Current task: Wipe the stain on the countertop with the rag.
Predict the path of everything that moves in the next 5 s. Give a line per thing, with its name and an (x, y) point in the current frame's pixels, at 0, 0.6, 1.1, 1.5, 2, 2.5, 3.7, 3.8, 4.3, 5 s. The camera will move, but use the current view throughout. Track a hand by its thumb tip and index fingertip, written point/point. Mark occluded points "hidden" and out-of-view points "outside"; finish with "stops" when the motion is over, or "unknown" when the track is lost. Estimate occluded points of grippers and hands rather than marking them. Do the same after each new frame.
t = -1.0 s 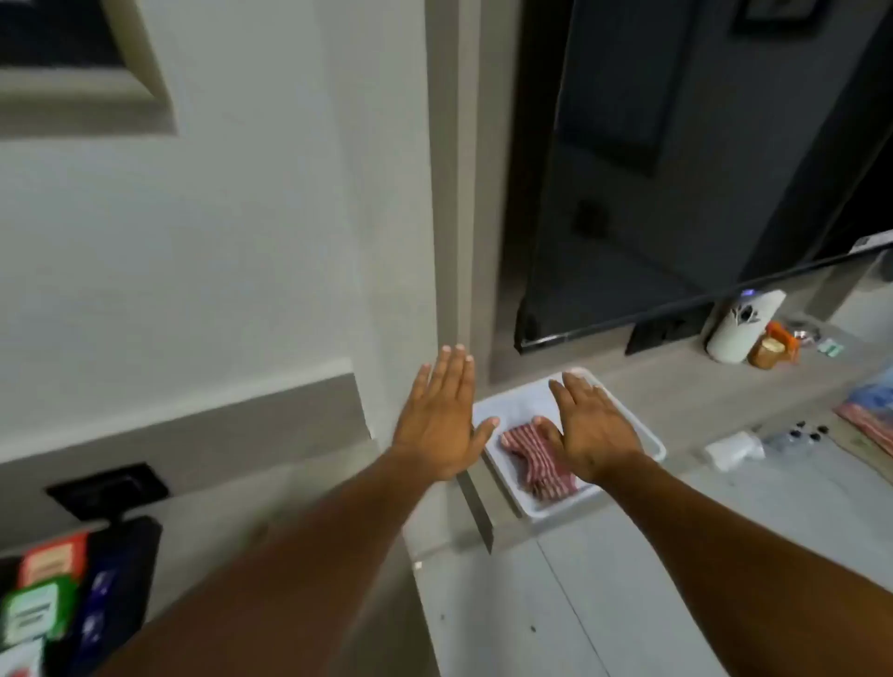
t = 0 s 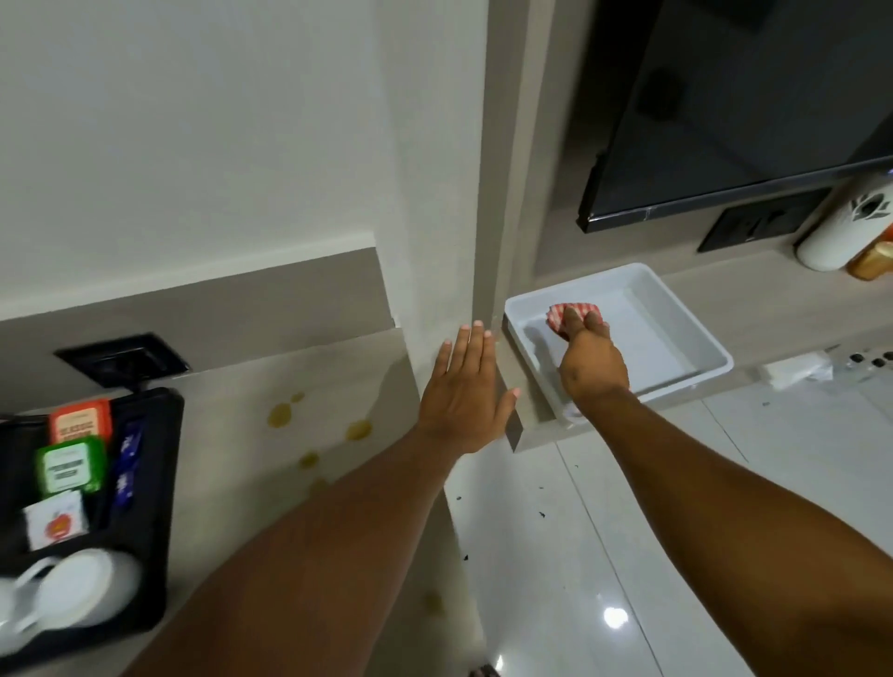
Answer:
red and white striped rag: (572, 320) (413, 570) (398, 512) (408, 461) (371, 406) (364, 395) (339, 508) (358, 457) (379, 581) (400, 541)
left hand: (515, 388)/(486, 334) (272, 663)/(233, 577) (264, 667)/(225, 581) (265, 670)/(225, 581) (268, 663)/(225, 580) (268, 664)/(225, 580) (256, 663)/(196, 592) (256, 661)/(195, 589) outside/(197, 615) outside/(216, 588)
right hand: (560, 354)/(571, 309) (387, 617)/(410, 565) (379, 543)/(387, 498) (397, 490)/(399, 451) (368, 430)/(369, 395) (359, 420)/(360, 383) (357, 551)/(318, 513) (369, 494)/(349, 450) (377, 640)/(351, 580) (377, 577)/(376, 536)

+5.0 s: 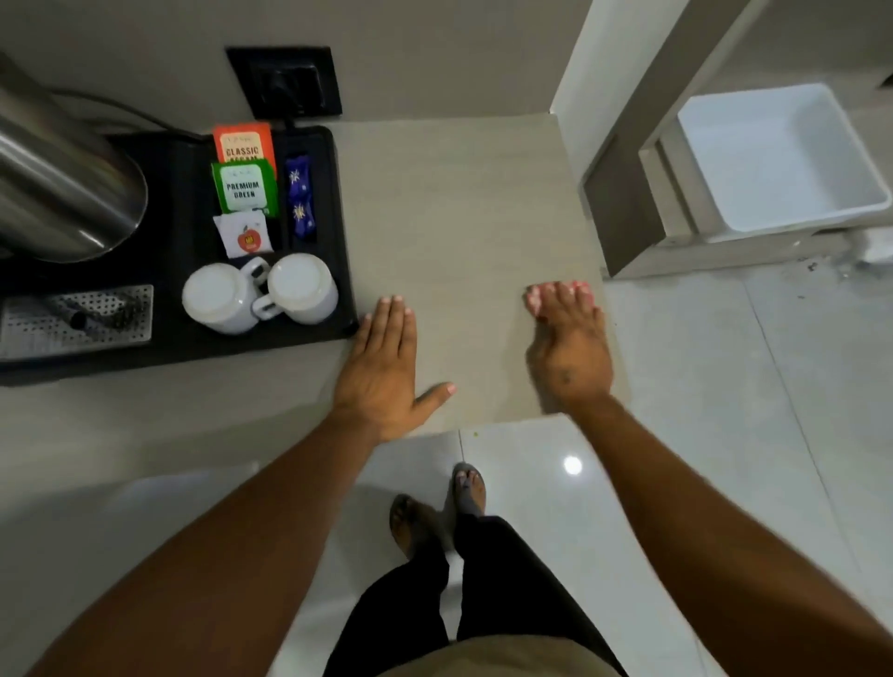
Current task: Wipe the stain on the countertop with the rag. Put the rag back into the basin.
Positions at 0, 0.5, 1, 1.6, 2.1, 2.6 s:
red and white striped rag: (560, 302) (429, 143) (525, 195) (589, 308) (738, 149) (729, 152)
left hand: (454, 380)/(404, 310) (456, 358)/(408, 290) (454, 354)/(408, 289) (446, 361)/(417, 305) (680, 196)/(660, 139) (718, 173)/(690, 125)
right hand: (546, 322)/(541, 293) (423, 166)/(407, 149) (514, 216)/(502, 192) (561, 333)/(563, 292) (722, 186)/(721, 132) (698, 172)/(712, 141)

